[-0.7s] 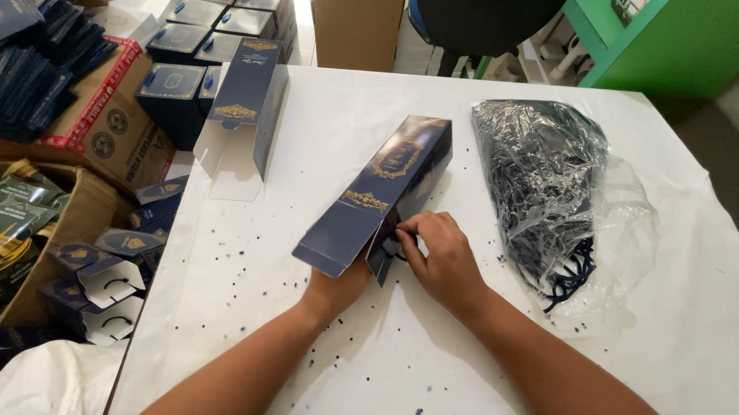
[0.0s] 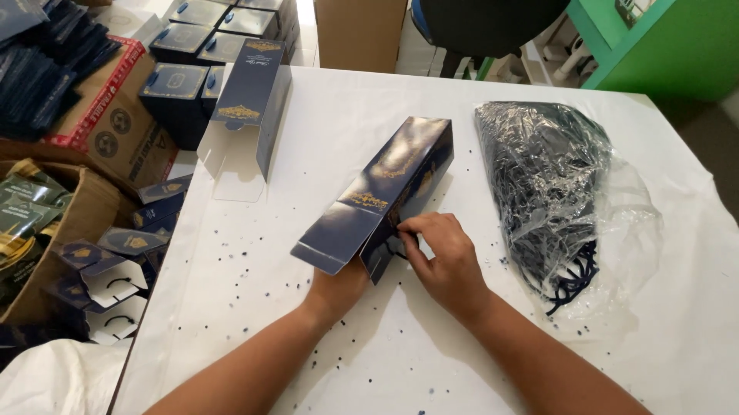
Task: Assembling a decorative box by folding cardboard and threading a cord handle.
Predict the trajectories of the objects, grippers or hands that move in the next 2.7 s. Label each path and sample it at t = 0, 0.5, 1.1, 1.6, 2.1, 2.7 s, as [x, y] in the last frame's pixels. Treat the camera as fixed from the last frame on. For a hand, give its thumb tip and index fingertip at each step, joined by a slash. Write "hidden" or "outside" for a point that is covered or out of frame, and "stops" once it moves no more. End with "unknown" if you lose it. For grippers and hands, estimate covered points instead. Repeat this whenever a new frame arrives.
left hand: [378, 246]/[381, 250] [373, 250]/[374, 256] [381, 243]/[384, 236] [375, 241]/[377, 242] [381, 248]/[374, 247] [364, 248]/[365, 243]

